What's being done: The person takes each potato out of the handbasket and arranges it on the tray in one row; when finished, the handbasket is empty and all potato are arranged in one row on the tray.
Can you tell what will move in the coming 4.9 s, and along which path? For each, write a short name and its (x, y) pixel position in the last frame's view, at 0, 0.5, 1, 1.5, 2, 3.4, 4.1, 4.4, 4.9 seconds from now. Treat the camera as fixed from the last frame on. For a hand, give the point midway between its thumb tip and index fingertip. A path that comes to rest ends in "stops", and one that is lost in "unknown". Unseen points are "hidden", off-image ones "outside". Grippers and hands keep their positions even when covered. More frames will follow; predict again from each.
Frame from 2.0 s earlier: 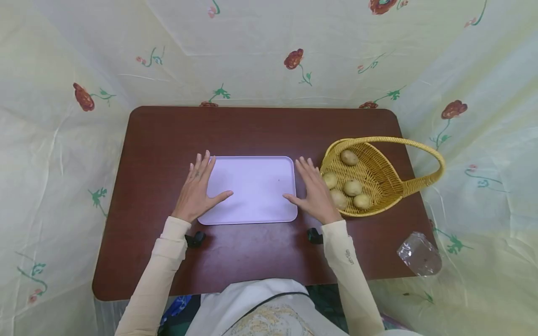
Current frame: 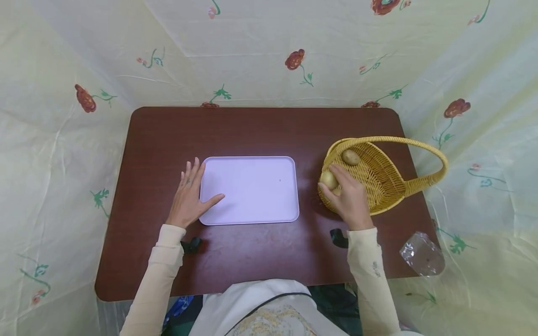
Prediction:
small yellow potato: (330, 178) (283, 185) stops
round speckled potato: (355, 188) (355, 188) (355, 188) (355, 188) (355, 188) (353, 186) (359, 182) (320, 179) (264, 183)
right hand: (324, 176) (276, 183) (275, 186) (275, 185) (270, 185) (349, 180) (351, 180) (311, 177) (255, 184)

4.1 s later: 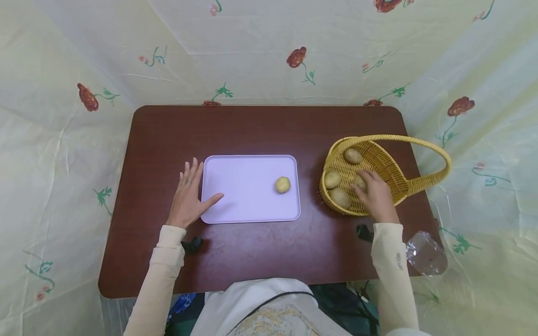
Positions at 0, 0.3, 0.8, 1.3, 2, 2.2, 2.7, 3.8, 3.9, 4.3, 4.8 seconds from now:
round speckled potato: (361, 181) (322, 178) (265, 182) stops
right hand: (353, 179) (312, 176) (257, 183) (256, 187) (257, 185) (256, 186) (256, 185) (306, 183) (320, 185) (341, 177) (335, 191)

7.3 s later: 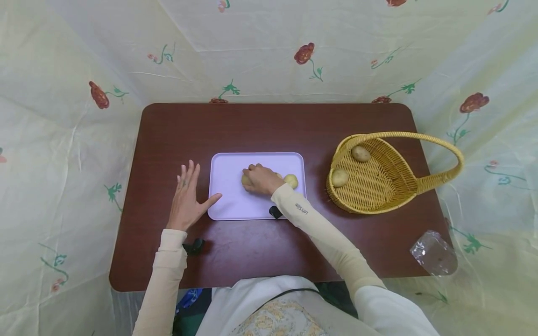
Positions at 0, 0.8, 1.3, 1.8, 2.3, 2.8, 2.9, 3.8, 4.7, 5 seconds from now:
round yellow potato: (340, 177) (340, 177) (340, 177) (340, 177) (339, 178) (341, 172) (320, 170) (231, 182) stops
left hand: (206, 180) (208, 180) (210, 180) (208, 180) (207, 181) (205, 180) (205, 180) (196, 184) stops
right hand: (242, 180) (271, 170) (350, 167) (337, 173) (336, 177) (336, 172) (314, 170) (225, 182) stops

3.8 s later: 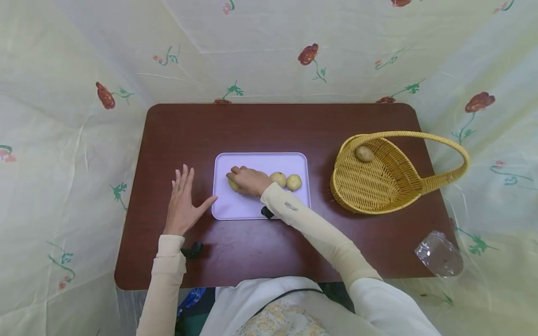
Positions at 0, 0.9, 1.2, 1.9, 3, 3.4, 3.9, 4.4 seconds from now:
right hand: (229, 182) (229, 182) (229, 183) (242, 171) (365, 152) (359, 153) (356, 157) (358, 152)

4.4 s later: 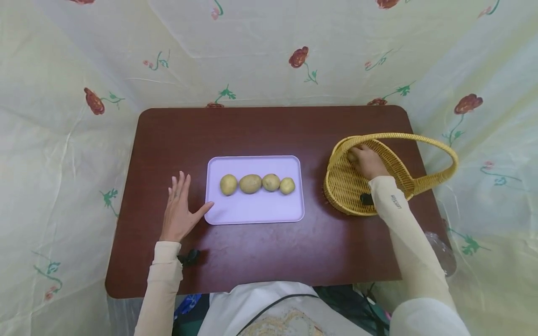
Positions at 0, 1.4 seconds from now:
brownish oval potato: (355, 156) (208, 177)
right hand: (350, 155) (203, 185)

